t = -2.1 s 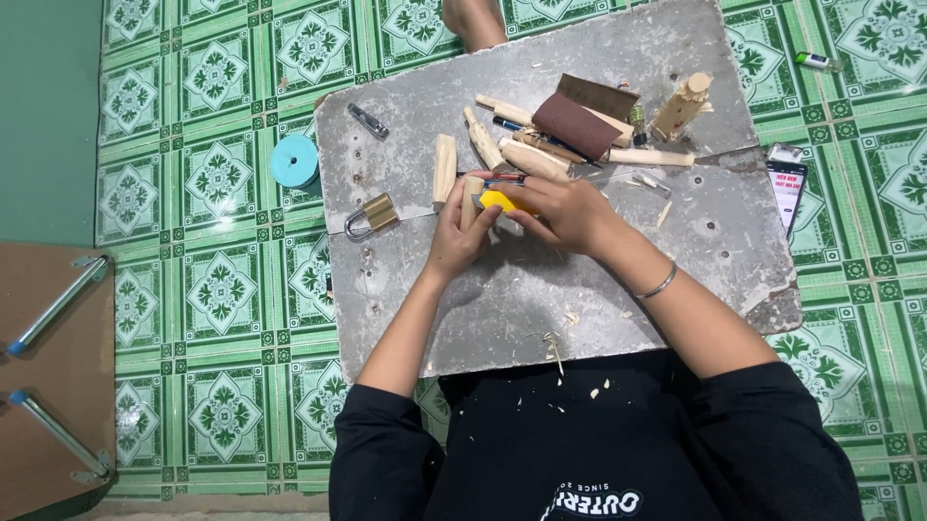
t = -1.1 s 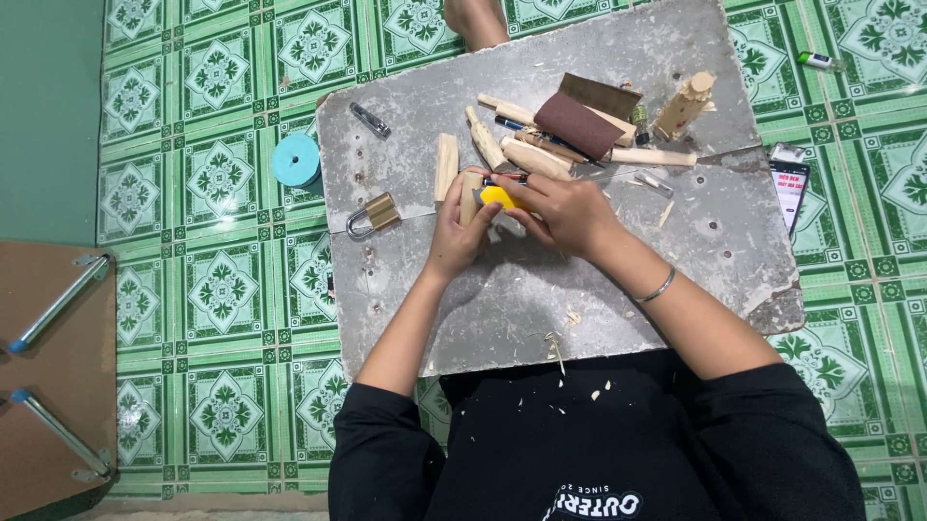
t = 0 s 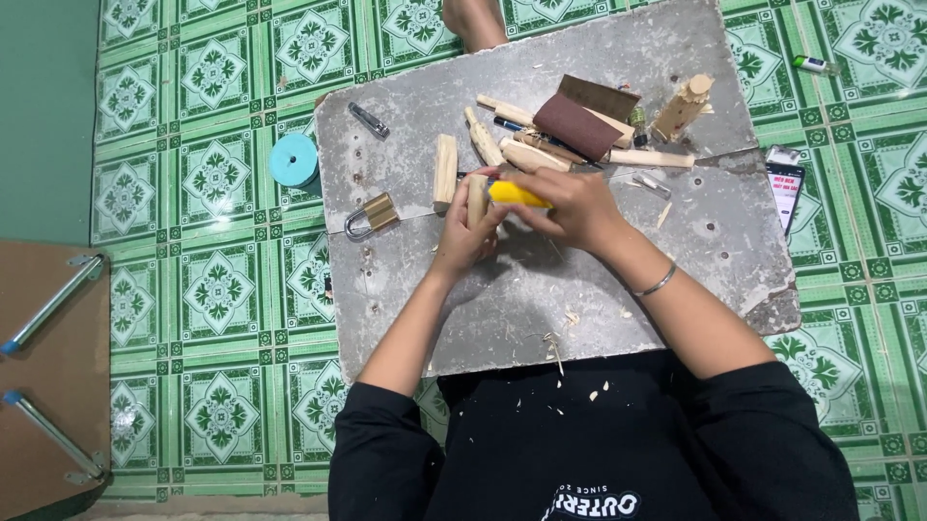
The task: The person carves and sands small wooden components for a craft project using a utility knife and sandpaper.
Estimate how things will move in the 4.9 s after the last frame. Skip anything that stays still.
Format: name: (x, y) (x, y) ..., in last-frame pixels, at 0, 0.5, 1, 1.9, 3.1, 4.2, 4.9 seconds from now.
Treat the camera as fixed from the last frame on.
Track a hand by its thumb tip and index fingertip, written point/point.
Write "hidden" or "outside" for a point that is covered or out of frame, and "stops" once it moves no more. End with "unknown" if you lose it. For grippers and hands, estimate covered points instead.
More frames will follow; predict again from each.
yellow utility knife: (521, 195) (517, 197) (517, 202) (556, 154) (573, 151) (593, 162) (579, 166)
small plain wooden block: (478, 204) (478, 203) (476, 200) (483, 221) (555, 265) stops
carved wooden figure: (682, 110) (682, 110) (682, 110) (682, 110) (682, 110) (546, 219) (533, 220)
left hand: (509, 203)/(493, 162) (506, 204)/(496, 173) (507, 208)/(493, 168) (471, 186)/(497, 166) (575, 275)/(594, 260) (563, 270)/(538, 202) (548, 234)/(532, 196)
right hand: (512, 207)/(510, 180) (512, 207)/(505, 182) (511, 211)/(504, 187) (548, 161)/(543, 140) (544, 167)/(563, 132) (572, 204)/(566, 167) (564, 180)/(548, 178)

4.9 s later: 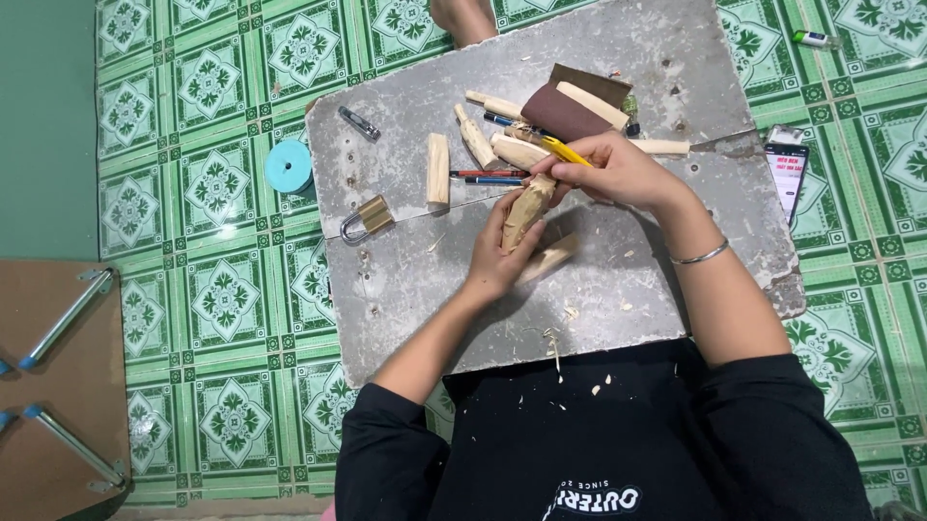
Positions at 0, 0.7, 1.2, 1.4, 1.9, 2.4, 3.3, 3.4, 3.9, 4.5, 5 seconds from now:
yellow utility knife: (569, 155) (567, 154) (566, 151) (571, 142) (569, 142) (589, 124) (719, 62) (715, 61) (711, 45) (717, 63) (557, 164)
carved wooden figure: (526, 213) (524, 213) (528, 203) (533, 196) (532, 199) (539, 185) (623, 87) (622, 89) (676, 72) stops
left hand: (543, 225)/(526, 188) (538, 224)/(523, 189) (542, 243)/(473, 172) (547, 415)/(541, 414) (538, 373)/(541, 356) (533, 374)/(534, 358) (546, 368)/(540, 355) (546, 369)/(540, 356) (511, 417)/(516, 393) (561, 253)/(548, 233) (558, 248)/(555, 230)
right hand: (555, 170)/(538, 169) (552, 188)/(539, 167) (543, 204)/(535, 159) (548, 195)/(535, 151) (546, 196)/(530, 143) (556, 178)/(548, 124) (653, 85)/(683, 31) (651, 86)/(680, 33) (673, 68)/(706, 23) (662, 59)/(690, 44) (573, 176)/(580, 164)

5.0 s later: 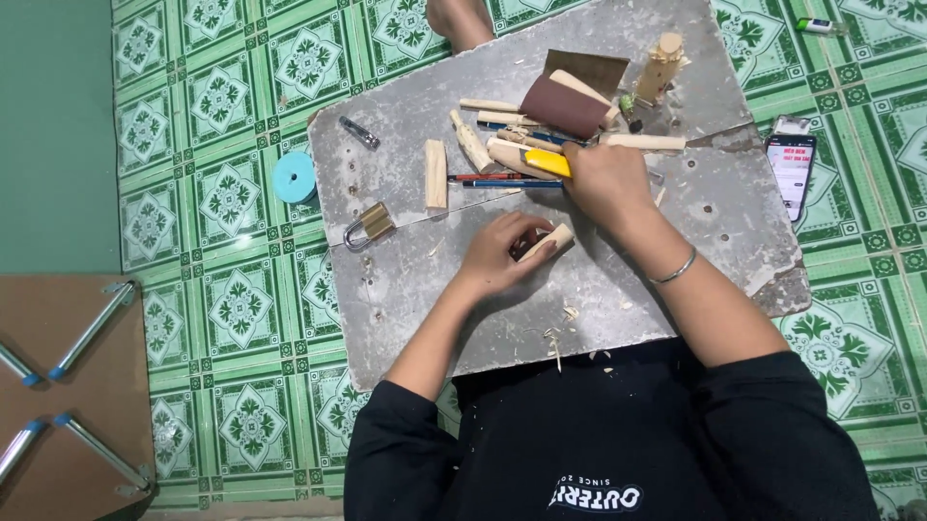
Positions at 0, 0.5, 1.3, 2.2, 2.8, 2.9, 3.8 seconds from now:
yellow utility knife: (555, 164) (588, 125) (576, 167) (525, 189) (505, 232) (506, 231) (522, 224)
small chisel with brown wooden handle: (532, 142) (554, 138) (533, 305) (588, 395) (589, 395) (585, 395) (519, 183)
left hand: (553, 247)/(550, 230) (530, 220)/(522, 190) (526, 320)/(552, 267) (581, 406)/(615, 364) (574, 404)/(617, 363) (573, 402)/(615, 364) (501, 198)/(459, 154)
right hand: (570, 175)/(577, 163) (567, 150)/(588, 126) (537, 199)/(534, 188) (530, 206)/(523, 186) (507, 243)/(500, 225) (502, 238)/(500, 218) (524, 196)/(506, 182)

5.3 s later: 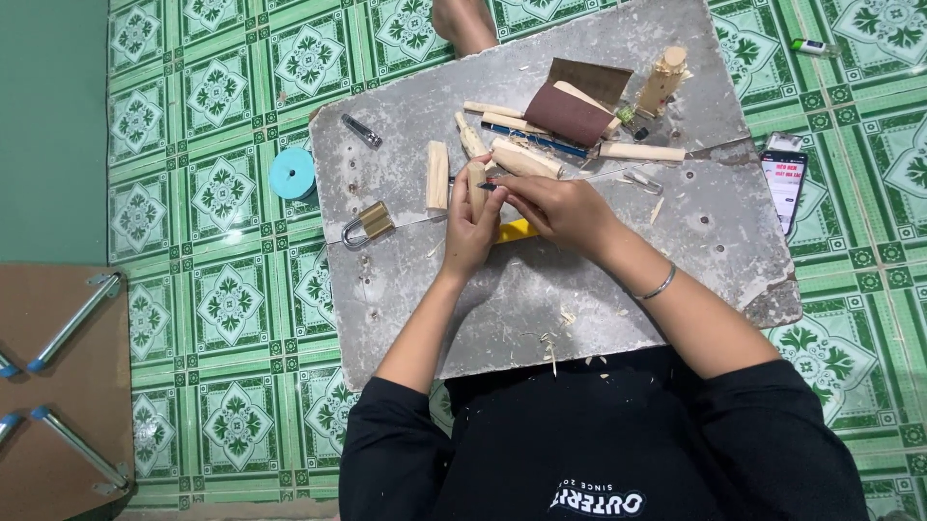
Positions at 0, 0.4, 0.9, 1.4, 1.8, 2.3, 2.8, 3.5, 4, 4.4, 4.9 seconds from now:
yellow utility knife: (520, 229) (520, 229) (520, 229) (520, 229) (520, 229) (520, 229) (520, 229) (520, 229) (522, 233) (500, 195) (508, 190)
small plain wooden block: (477, 192) (475, 191) (475, 189) (475, 189) (474, 187) (474, 189) (466, 193) (455, 192) (431, 190) (460, 192) (460, 193)
small chisel with brown wooden handle: (501, 190) (501, 190) (502, 186) (499, 186) (499, 184) (499, 185) (505, 183) (555, 158) (574, 162) stops
left hand: (502, 190)/(486, 153) (504, 188)/(483, 150) (505, 187)/(485, 156) (506, 186)/(487, 156) (507, 183)/(488, 156) (508, 184)/(488, 154) (509, 184)/(482, 155) (455, 177)/(473, 151) (419, 175)/(428, 139) (504, 201)/(469, 142) (506, 199)/(476, 153)
right hand: (510, 199)/(501, 186) (508, 200)/(500, 188) (507, 197)/(496, 179) (508, 196)/(494, 174) (508, 197)/(495, 173) (507, 199)/(497, 178) (512, 192)/(505, 170) (549, 165)/(544, 141) (539, 246)/(534, 218) (515, 205)/(503, 174) (525, 201)/(506, 171)

